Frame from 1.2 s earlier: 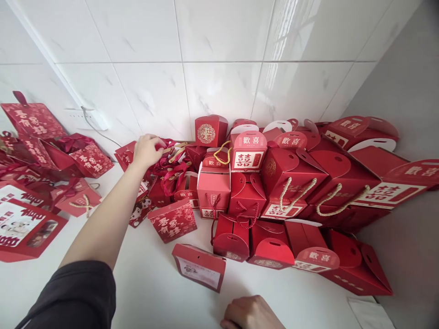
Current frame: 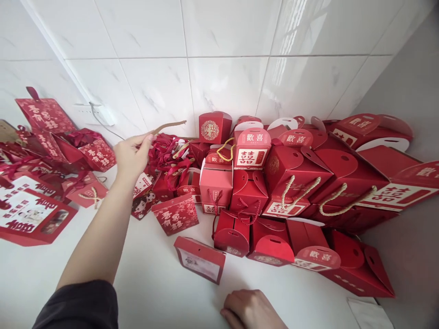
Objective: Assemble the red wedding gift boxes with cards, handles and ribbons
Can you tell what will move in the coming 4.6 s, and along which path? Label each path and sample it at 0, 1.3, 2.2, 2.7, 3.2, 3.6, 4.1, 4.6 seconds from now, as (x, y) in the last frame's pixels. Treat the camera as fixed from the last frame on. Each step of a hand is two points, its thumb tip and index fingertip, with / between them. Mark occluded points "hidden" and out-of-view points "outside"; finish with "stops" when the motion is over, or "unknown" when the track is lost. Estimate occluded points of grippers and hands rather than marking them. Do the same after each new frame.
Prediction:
gold handle strap: hidden hidden hidden hidden hidden (195, 180) (288, 260) (293, 265)
right hand: (228, 311)/(230, 318) (254, 278)/(250, 281) (247, 284)/(243, 290) (243, 289)/(240, 298) (246, 289)/(241, 295) (247, 294)/(238, 280) (236, 238)/(240, 239) (238, 253)/(238, 248)

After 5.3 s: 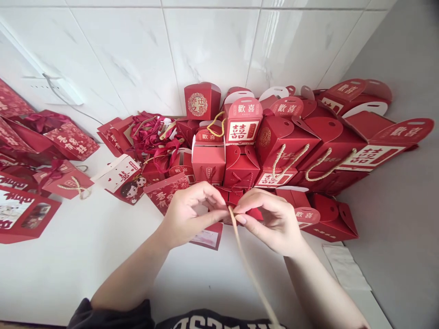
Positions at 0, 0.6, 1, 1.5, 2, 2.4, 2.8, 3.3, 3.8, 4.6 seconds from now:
red gift box with pink card: (207, 236) (207, 236) (207, 236) (198, 241) (206, 239) (207, 243) (206, 246) (206, 248) (207, 249) (206, 244)
gold handle strap: (251, 272) (216, 234) (217, 228) (255, 263) (270, 266) (259, 277) (256, 273) (260, 277) (261, 280) (253, 283)
left hand: (228, 215)/(228, 211) (229, 208)/(231, 203) (223, 202)/(222, 189) (201, 236)/(210, 209) (199, 230)/(199, 231) (197, 254)/(201, 256) (194, 258)/(199, 264) (191, 257)/(198, 269) (192, 274)/(199, 271) (192, 264)/(203, 246)
right hand: (237, 217)/(235, 217) (236, 206)/(231, 207) (240, 212)/(221, 207) (236, 213)/(225, 209) (234, 224)/(226, 221) (227, 239)/(220, 237) (233, 233)/(226, 231) (236, 236)/(228, 234) (237, 238)/(229, 238) (233, 245)/(222, 249)

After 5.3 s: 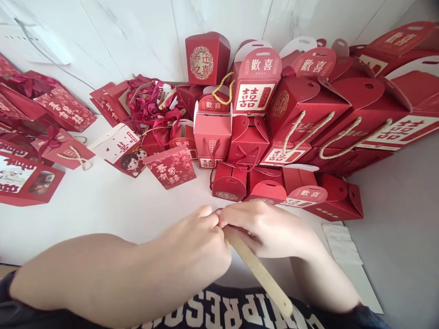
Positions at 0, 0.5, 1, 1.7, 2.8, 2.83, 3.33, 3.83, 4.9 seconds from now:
red gift box with pink card: (219, 219) (204, 232) (203, 232) (194, 199) (175, 183) (175, 184) (181, 195) (183, 194) (184, 194)
gold handle strap: (259, 270) (192, 192) (244, 270) (245, 221) (198, 204) (199, 206) (206, 210) (201, 207) (151, 205)
left hand: (221, 242)/(220, 261) (188, 243)/(192, 250) (189, 234)/(181, 228) (196, 184)/(185, 190) (170, 168)/(177, 171) (172, 169)/(178, 172) (181, 175)/(184, 181) (184, 177)/(188, 181) (180, 181)/(181, 186)
right hand: (231, 230)/(226, 238) (203, 217)/(201, 225) (225, 226)/(214, 229) (221, 183)/(212, 179) (189, 182)/(185, 184) (190, 183)/(186, 184) (196, 182)/(196, 183) (199, 178)/(196, 180) (183, 200)/(165, 199)

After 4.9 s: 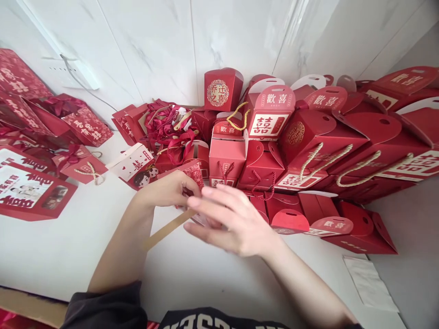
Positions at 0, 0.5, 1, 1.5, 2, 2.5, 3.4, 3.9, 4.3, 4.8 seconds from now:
red gift box with pink card: (201, 218) (202, 227) (206, 224) (205, 223) (204, 224) (204, 222) (208, 223) (206, 261) (211, 216) (203, 208)
gold handle strap: (168, 228) (211, 193) (200, 201) (198, 201) (198, 202) (199, 203) (199, 210) (194, 213) (214, 177) (207, 181)
left hand: (197, 203)/(197, 208) (195, 214)/(194, 213) (201, 214)/(199, 212) (201, 211)/(197, 212) (201, 212)/(196, 210) (202, 210)/(197, 207) (203, 214)/(203, 214) (203, 223)/(197, 223) (211, 194)/(211, 175) (203, 190)/(198, 198)
right hand: (203, 226)/(187, 227) (226, 190)/(213, 179) (209, 202)/(205, 203) (206, 203)/(205, 206) (207, 203)/(204, 207) (208, 204)/(205, 208) (215, 204)/(207, 208) (210, 230)/(205, 230) (221, 197)/(217, 198) (211, 187)/(210, 186)

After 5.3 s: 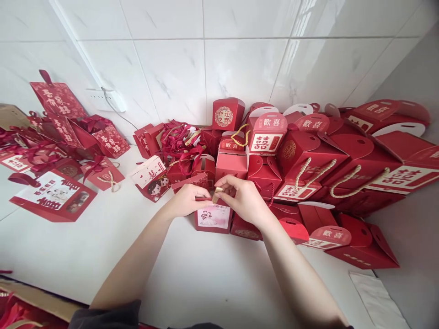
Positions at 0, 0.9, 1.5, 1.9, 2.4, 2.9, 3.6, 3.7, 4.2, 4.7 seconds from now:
gold handle strap: (217, 194) (207, 186) (209, 192) (210, 193) (212, 194) (212, 195) stops
left hand: (213, 203)/(212, 205) (208, 199)/(196, 203) (208, 203)/(198, 207) (208, 202)/(202, 210) (210, 204)/(206, 211) (209, 203)/(201, 211) (210, 204)/(204, 211) (210, 203)/(204, 210) (208, 205)/(204, 213) (208, 205)/(206, 213)
right hand: (218, 195)/(215, 188) (218, 198)/(214, 199) (216, 203)/(215, 206) (218, 202)/(216, 199) (215, 202)/(216, 204) (215, 206)/(216, 206) (216, 207)/(217, 208) stops

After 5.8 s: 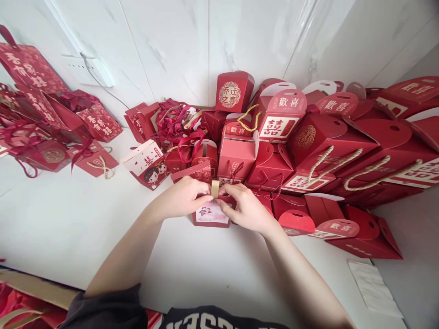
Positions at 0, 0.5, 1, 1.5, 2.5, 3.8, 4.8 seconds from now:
red gift box with pink card: (211, 212) (211, 212) (213, 213) (213, 215) (222, 223) hidden (47, 175)
gold handle strap: (215, 188) (215, 188) (217, 191) (215, 194) (223, 194) hidden outside
right hand: (221, 202)/(219, 202) (220, 200)/(220, 202) (222, 200)/(222, 203) (221, 201)/(220, 205) (238, 191)/(230, 195) (261, 192)/(253, 195) (245, 214)/(234, 198)

